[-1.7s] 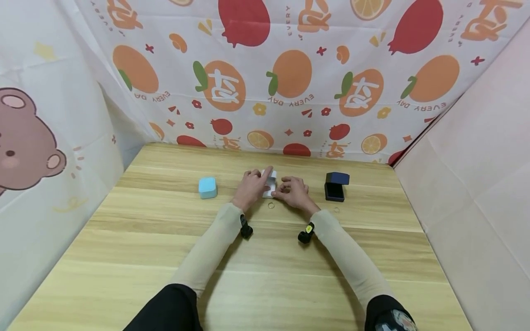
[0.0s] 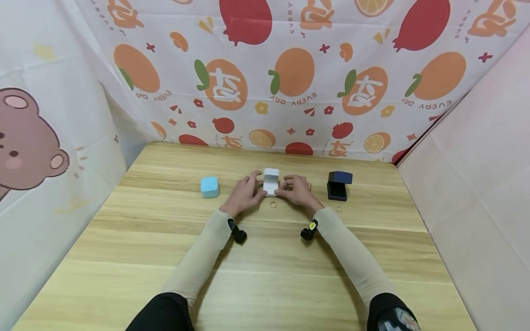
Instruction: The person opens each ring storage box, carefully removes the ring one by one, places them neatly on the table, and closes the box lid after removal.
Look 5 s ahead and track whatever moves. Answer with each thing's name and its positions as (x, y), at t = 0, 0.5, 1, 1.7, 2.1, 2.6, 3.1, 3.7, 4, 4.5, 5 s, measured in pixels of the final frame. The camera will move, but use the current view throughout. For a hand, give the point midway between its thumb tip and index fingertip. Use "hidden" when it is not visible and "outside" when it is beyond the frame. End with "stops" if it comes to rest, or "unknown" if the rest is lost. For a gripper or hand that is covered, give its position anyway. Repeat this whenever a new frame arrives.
left hand: (250, 182) (251, 182) (251, 182) (252, 182) (252, 182) (250, 178) (242, 172) (226, 167) (219, 166) (202, 169) (191, 173)
right hand: (264, 192) (264, 189) (264, 186) (265, 184) (266, 182) (268, 177) (266, 171) (263, 163) (258, 160) (249, 157) (235, 159)

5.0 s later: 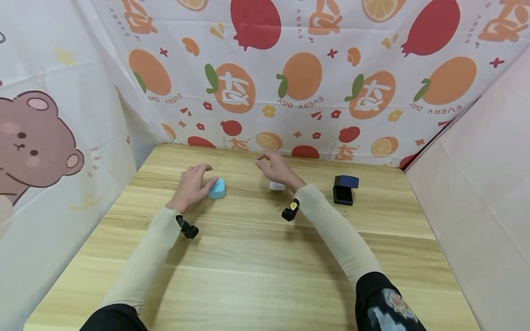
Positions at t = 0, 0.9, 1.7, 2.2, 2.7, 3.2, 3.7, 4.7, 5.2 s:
left hand: (199, 173) (197, 183) (197, 188) stops
right hand: (242, 161) (226, 168) (218, 177) (214, 180) (207, 187) stops

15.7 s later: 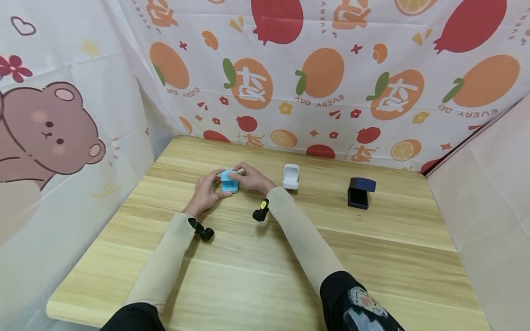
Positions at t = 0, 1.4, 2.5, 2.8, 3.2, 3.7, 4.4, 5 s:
right hand: (216, 173) (218, 171) (218, 170) (218, 170) (219, 169) (220, 168) (224, 164) (224, 162)

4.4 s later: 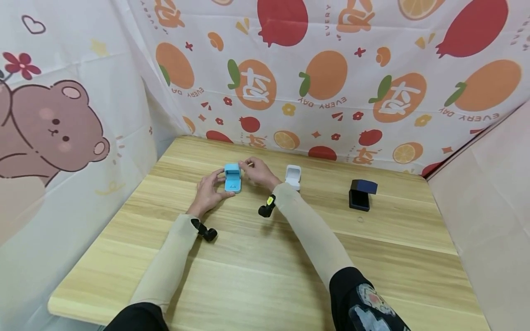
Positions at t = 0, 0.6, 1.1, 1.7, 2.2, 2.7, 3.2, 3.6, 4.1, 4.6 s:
right hand: (226, 164) (227, 162) (225, 162) (223, 170) (223, 179) (223, 182) (220, 186) stops

